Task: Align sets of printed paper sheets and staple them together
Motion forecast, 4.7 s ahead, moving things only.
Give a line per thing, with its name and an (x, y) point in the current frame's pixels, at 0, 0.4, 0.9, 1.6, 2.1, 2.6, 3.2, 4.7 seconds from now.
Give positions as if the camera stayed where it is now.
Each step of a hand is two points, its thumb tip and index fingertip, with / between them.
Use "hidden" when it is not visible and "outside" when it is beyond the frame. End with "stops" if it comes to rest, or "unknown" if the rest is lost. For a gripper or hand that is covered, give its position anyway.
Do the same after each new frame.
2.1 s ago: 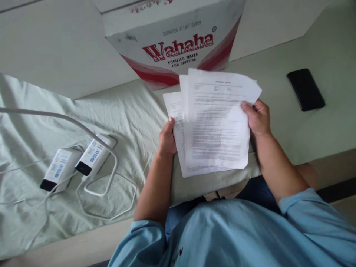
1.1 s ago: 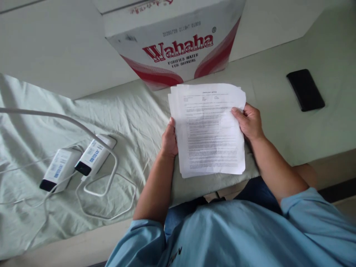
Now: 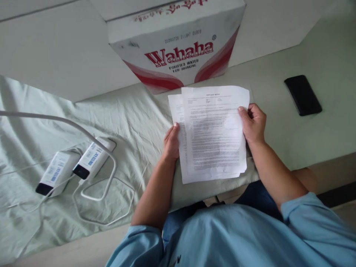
stack of printed paper sheets: (211, 134) (210, 137) (208, 137) (202, 96) (213, 133) (216, 163) (216, 167) (216, 154)
left hand: (177, 121)/(182, 124) (178, 123)/(182, 126) (183, 124)/(188, 126) (183, 127)/(184, 126) (186, 140)/(192, 145) (197, 146)/(201, 156) (193, 132)/(196, 130) (183, 122)/(188, 113)
right hand: (238, 106)/(241, 115) (235, 109)/(239, 118) (228, 115)/(232, 107) (225, 126)/(223, 110) (226, 139)/(222, 131) (239, 145)/(235, 147) (233, 131)/(239, 141) (229, 115)/(239, 122)

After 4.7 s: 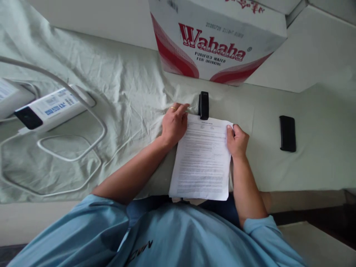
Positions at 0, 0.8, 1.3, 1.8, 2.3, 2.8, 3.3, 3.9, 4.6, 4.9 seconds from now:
stack of printed paper sheets: (202, 157) (202, 159) (206, 168) (205, 154) (202, 144) (213, 143) (207, 147) (205, 151) stops
left hand: (183, 114)/(191, 108) (187, 124)/(207, 117) (189, 118)/(198, 106) unknown
right hand: (228, 126)/(233, 136) (228, 126)/(233, 136) (223, 133)/(220, 133) (236, 126)/(232, 127) (230, 129)/(229, 131) (244, 127)/(241, 126) (235, 128)/(232, 127) (232, 130)/(230, 129) (239, 127)/(240, 129) (239, 128)/(241, 129)

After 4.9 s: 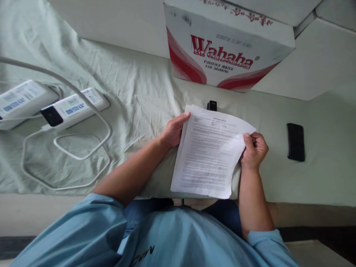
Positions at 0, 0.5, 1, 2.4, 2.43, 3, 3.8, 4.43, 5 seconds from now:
stack of printed paper sheets: (209, 153) (208, 153) (207, 153) (212, 135) (212, 136) (222, 135) (222, 139) (217, 140) (215, 142)
left hand: (190, 112)/(200, 116) (192, 112)/(204, 113) (193, 114)/(196, 121) (197, 115)/(194, 120) (196, 115)/(195, 119) (189, 111)/(202, 116) (189, 114)/(203, 119) (192, 116)/(206, 122) (196, 123)/(207, 126)
right hand: (245, 133)/(246, 135) (242, 133)/(243, 137) (240, 133)/(242, 136) (238, 135)/(241, 130) (237, 135)/(240, 130) (254, 132)/(251, 130) (251, 132)/(248, 130) (245, 132)/(242, 131) (244, 133)/(242, 131)

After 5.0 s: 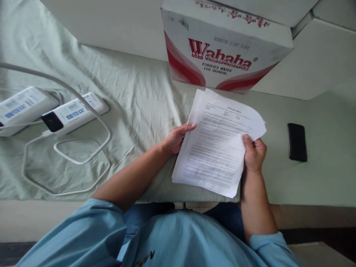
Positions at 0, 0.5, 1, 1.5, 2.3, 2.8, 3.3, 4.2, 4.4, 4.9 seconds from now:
stack of printed paper sheets: (215, 144) (214, 144) (214, 146) (213, 148) (213, 148) (214, 147) (213, 146) (212, 142) (212, 142) (207, 168)
left hand: (195, 125)/(207, 128) (191, 119)/(206, 127) (192, 120)/(205, 128) (191, 119)/(204, 128) (192, 117)/(203, 128) (191, 116)/(205, 126) (191, 116)/(206, 123) (195, 118)/(200, 126) (196, 119)/(201, 126) (199, 150)/(197, 154)
right hand: (245, 134)/(242, 132) (244, 134)/(241, 133) (243, 135)/(241, 134) (242, 135)/(240, 134) (242, 135)/(239, 134) (249, 134)/(249, 138) (245, 135)/(245, 140) (242, 135)/(245, 130) (235, 137)/(233, 134) (247, 150)/(241, 148)

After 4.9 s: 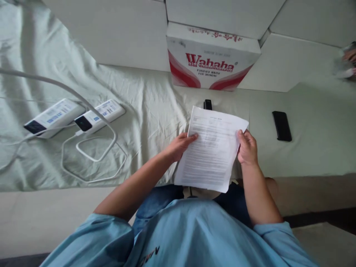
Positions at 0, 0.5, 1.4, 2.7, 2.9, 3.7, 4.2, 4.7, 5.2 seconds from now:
stack of printed paper sheets: (209, 150) (201, 169) (204, 165) (206, 161) (208, 158) (207, 155) (205, 154) (205, 153) (204, 156)
left hand: (201, 133)/(199, 140) (187, 146)/(188, 154) (190, 128)/(185, 136) (193, 123)/(194, 128) (193, 121)/(197, 122) (193, 132)/(188, 134) (189, 151)/(183, 159) (187, 137)/(186, 140) (203, 119)/(209, 112)
right hand: (238, 130)/(235, 133) (226, 138)/(223, 143) (224, 134)/(224, 140) (221, 127)/(220, 131) (221, 125)/(220, 128) stops

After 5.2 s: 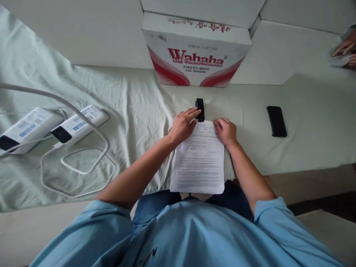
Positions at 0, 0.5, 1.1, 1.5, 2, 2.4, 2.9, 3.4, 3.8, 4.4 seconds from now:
stack of printed paper sheets: (199, 157) (199, 158) (198, 158) (198, 166) (193, 168) (190, 160) (194, 159) (193, 158) (197, 156) (198, 157)
left hand: (195, 120)/(201, 111) (198, 122)/(202, 115) (198, 122)/(204, 117) (192, 126)/(193, 111) (179, 142)/(169, 150) unknown
right hand: (215, 121)/(213, 125) (214, 120)/(212, 125) (214, 121)/(212, 125) (213, 132)/(211, 134) (211, 134)/(211, 134) (209, 153)/(213, 147) (215, 151)/(217, 149) (216, 150)/(220, 153) (221, 150)/(224, 151) (222, 150)/(225, 150)

